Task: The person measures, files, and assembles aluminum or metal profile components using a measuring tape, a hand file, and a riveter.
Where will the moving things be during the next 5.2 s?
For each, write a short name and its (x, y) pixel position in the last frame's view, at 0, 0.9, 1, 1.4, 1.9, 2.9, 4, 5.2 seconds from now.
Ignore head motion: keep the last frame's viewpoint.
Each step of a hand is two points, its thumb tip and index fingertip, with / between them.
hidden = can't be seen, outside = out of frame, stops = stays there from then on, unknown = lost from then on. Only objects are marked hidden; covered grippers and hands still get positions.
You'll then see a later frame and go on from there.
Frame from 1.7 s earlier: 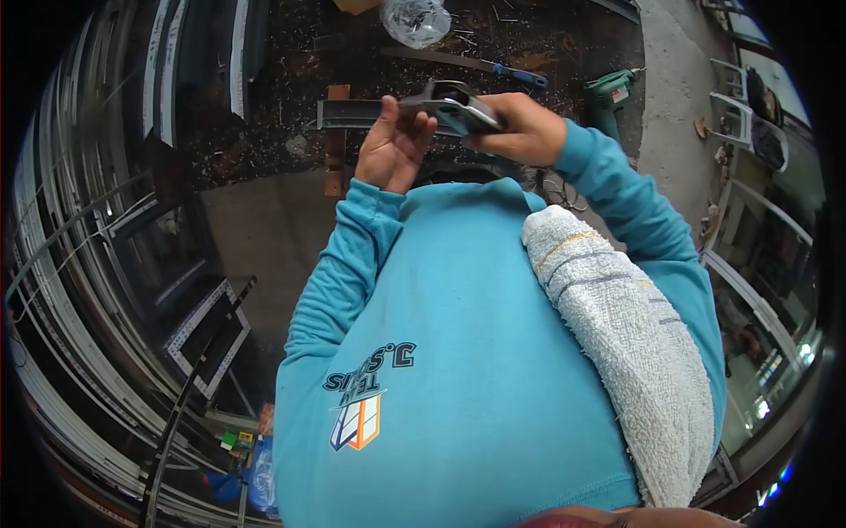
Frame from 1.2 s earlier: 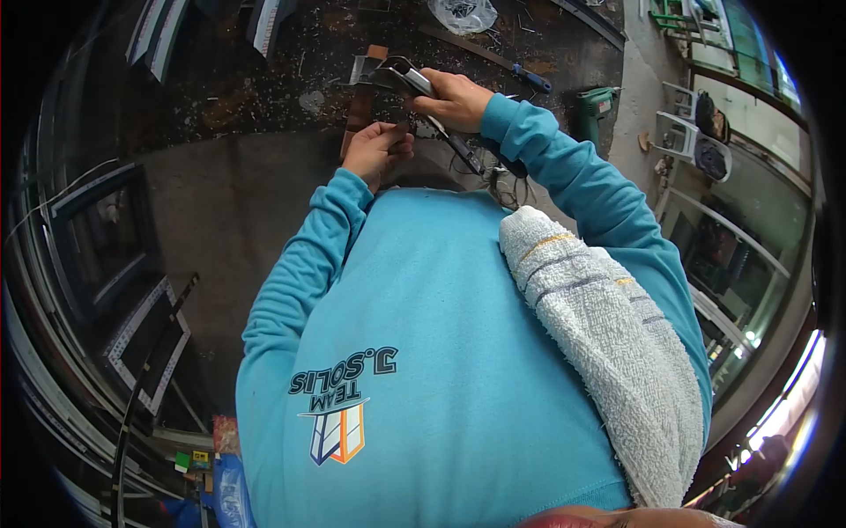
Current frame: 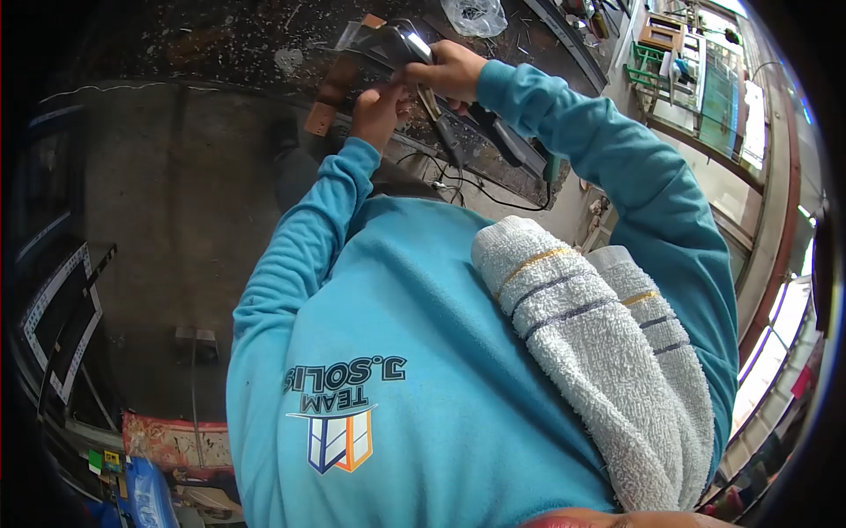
hand riveter with black grips: (440, 83) (449, 76) (448, 74) (458, 50) (426, 37) (445, 76) (435, 70) (419, 73)
dark gray aluminum profile: (443, 106) (458, 104) (458, 104) (451, 97) (449, 93) (468, 97) stops
left hand: (398, 78)/(405, 86) (406, 70)/(394, 73) (409, 71)/(396, 72) (408, 66)/(395, 66) (409, 69)/(391, 63) (435, 105)/(470, 122) (472, 125)/(461, 121) (440, 153)/(452, 142)
right hand: (398, 73)/(422, 81) (408, 66)/(412, 44) (416, 60)/(413, 43) (414, 51)/(402, 27) (408, 53)/(396, 22) (401, 70)/(407, 78) (397, 72)/(404, 82) (418, 82)/(419, 73)

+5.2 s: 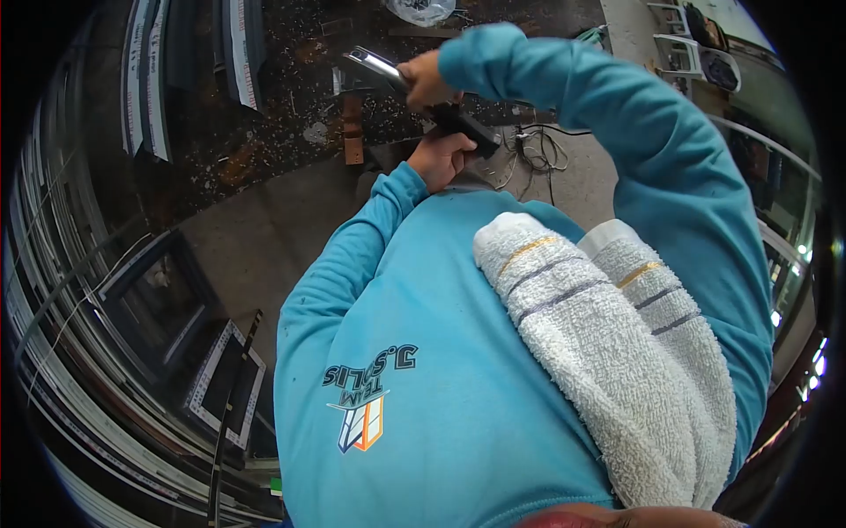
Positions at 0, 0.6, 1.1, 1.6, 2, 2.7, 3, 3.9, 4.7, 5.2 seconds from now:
hand riveter with black grips: (412, 90) (545, 33) outside stops
dark gray aluminum profile: (443, 82) (443, 82) (443, 82) (497, 75) (510, 30) (496, 88) (463, 93) (484, 108) (471, 110) (471, 110)
brown wooden block: (353, 119) (353, 119) (353, 119) (330, 97) (371, 58) (370, 81) stops
green electric drill: (588, 40) (588, 40) (588, 40) (588, 40) (588, 40) (588, 40) (588, 40) (590, 42) (685, 133) (620, 85)
left hand: (468, 144)/(474, 129) (376, 145)/(370, 139) (420, 120)/(407, 112) (355, 127)/(335, 122) (382, 73)/(384, 82) (432, 123)/(411, 96) (423, 120)/(429, 82) (456, 107)/(457, 71) outside (375, 39)/(356, 47)
right hand: (414, 101)/(411, 91) (569, 22)/(563, 21) (507, 37)/(503, 16) (510, 85)/(491, 54) (552, 43)/(532, 9) (539, 74)/(527, 71) (485, 77)/(478, 78) (574, 52)/(610, 34) (701, 155)/(672, 129) (655, 124)/(612, 60)

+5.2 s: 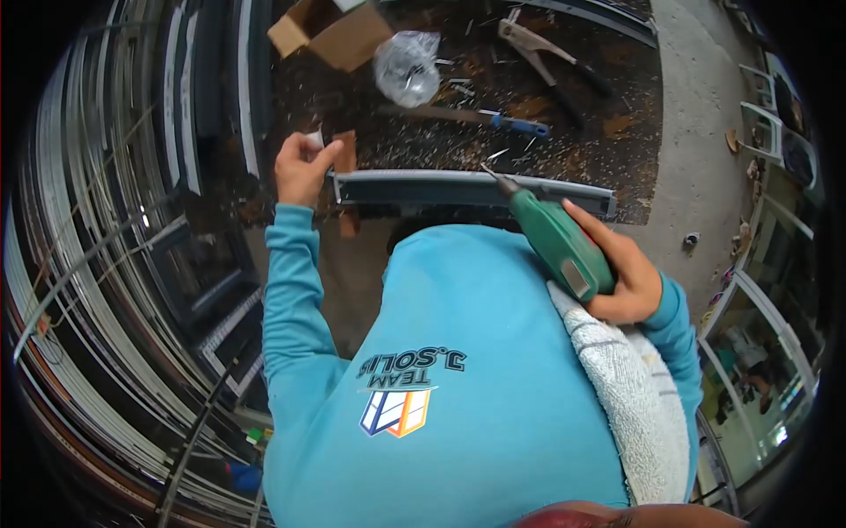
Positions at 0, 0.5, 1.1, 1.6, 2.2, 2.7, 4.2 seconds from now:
green electric drill: (560, 244) (373, 256) (357, 259) (365, 254) (371, 254) (341, 247) (333, 213)
small metal angle bracket: (315, 139) (330, 188) (338, 183) stops
left hand: (336, 142)/(318, 151) (332, 194)/(325, 188) (345, 194)/(343, 184) (348, 186)/(344, 184) stops
right hand: (590, 302)/(571, 202) (418, 294)/(390, 210) (393, 299)/(382, 216) (394, 293)/(389, 214) (398, 291)/(397, 213) (377, 277)/(357, 202) (347, 251)/(361, 188)

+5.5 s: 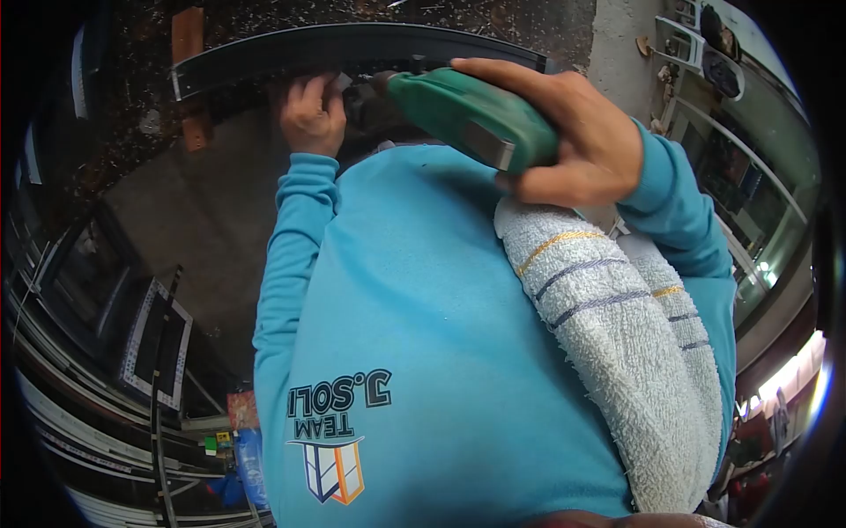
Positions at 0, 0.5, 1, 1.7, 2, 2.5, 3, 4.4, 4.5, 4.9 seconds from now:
green electric drill: (469, 119) (420, 103) (414, 120) (404, 106) (423, 70) (259, 63) (243, 62) (224, 67) (242, 32) outside
small metal angle bracket: (341, 83) (337, 88) (335, 88) (334, 90) (294, 104) (155, 86) (163, 85) (171, 77) stops
left hand: (332, 86)/(331, 77) (330, 86)/(330, 78) (329, 85)/(328, 79) (330, 87)/(327, 82) (282, 102)/(277, 100) (166, 84)/(163, 85) (188, 80)/(180, 80) (194, 81)/(187, 78) (192, 80)/(186, 78) outside/(170, 6)
right hand: (523, 174)/(467, 68) (462, 143)/(410, 69) (457, 157)/(392, 77) (438, 143)/(379, 68) (483, 137)/(356, 25) (269, 107)/(185, 40) (222, 114)/(188, 28) (199, 109)/(184, 27) (211, 81)/outside outside

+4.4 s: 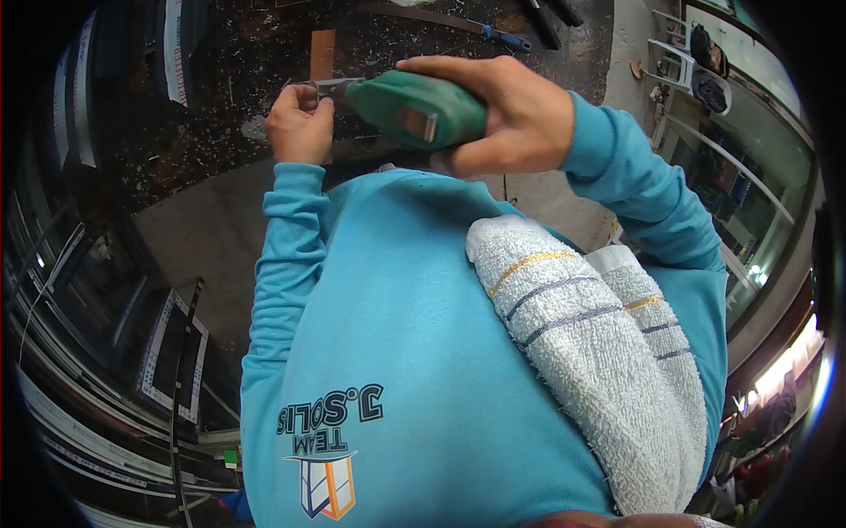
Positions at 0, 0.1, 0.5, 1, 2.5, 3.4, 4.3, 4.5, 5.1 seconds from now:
hand riveter with black grips: (545, 16) (545, 16) (545, 16) outside (656, 77) (409, 122) (377, 133) (382, 140) (391, 123)
green electric drill: (416, 110) (462, 99) (605, 55) (583, 55) stops
small metal angle bracket: (316, 91) (317, 90) (333, 93) hidden hidden (318, 100) (319, 91) (320, 89) (323, 83)
left hand: (326, 100)/(315, 94) (325, 99)/(313, 94) (348, 21)/(329, 21) outside (715, 31)/(705, 39) (327, 108)/(314, 111) (327, 95)/(316, 86) stops
right hand: (463, 155)/(417, 71) (523, 159)/(469, 58) (597, 70)/(624, 48) (574, 29)/(588, 12) (672, 71)/(649, 52) (404, 140)/(401, 104) (364, 143)/(377, 118) (361, 145)/(377, 123) (384, 157)/(396, 143)

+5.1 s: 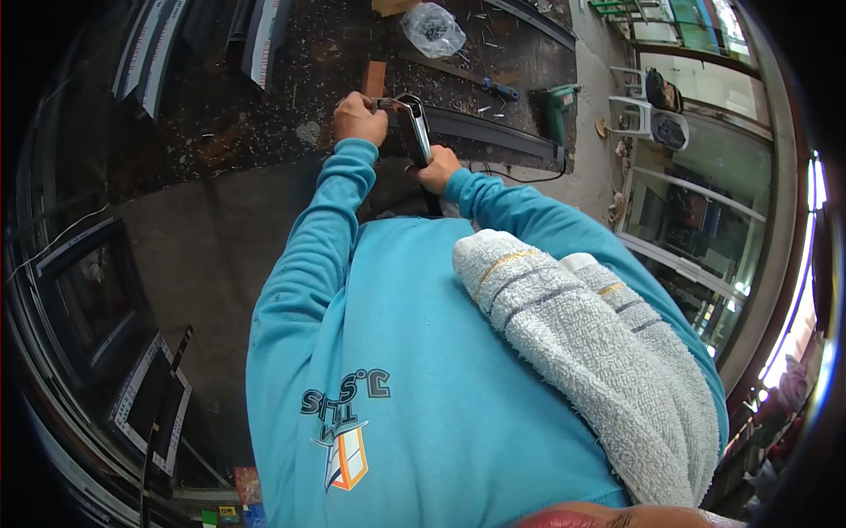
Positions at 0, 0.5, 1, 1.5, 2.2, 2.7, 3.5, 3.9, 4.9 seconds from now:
hand riveter with black grips: (422, 144) (429, 148) (415, 147) (555, 193) (518, 70) stops
dark gray aluminum profile: (469, 129) (469, 129) (469, 129) (469, 129) (457, 133) (454, 129) (464, 130) (492, 130) (542, 140)
green electric drill: (558, 106) (558, 106) (558, 106) (558, 106) (560, 96) (575, 144) (463, 131) (457, 113) (515, 131)
left hand: (377, 111)/(366, 105) (379, 112)/(366, 105) (461, 205)/(440, 192) (389, 172)/(373, 155) (379, 118)/(389, 91) (377, 124)/(392, 89) (375, 121)/(389, 94) (387, 129)/(386, 98) (390, 120)/(389, 92)
right hand: (412, 174)/(420, 167) (417, 169)/(413, 168) (399, 159)/(399, 154) (565, 196)/(560, 188) (538, 101)/(575, 100) (587, 176)/(579, 132) (490, 167)/(464, 111) (465, 158)/(458, 129) (527, 163)/(507, 129)

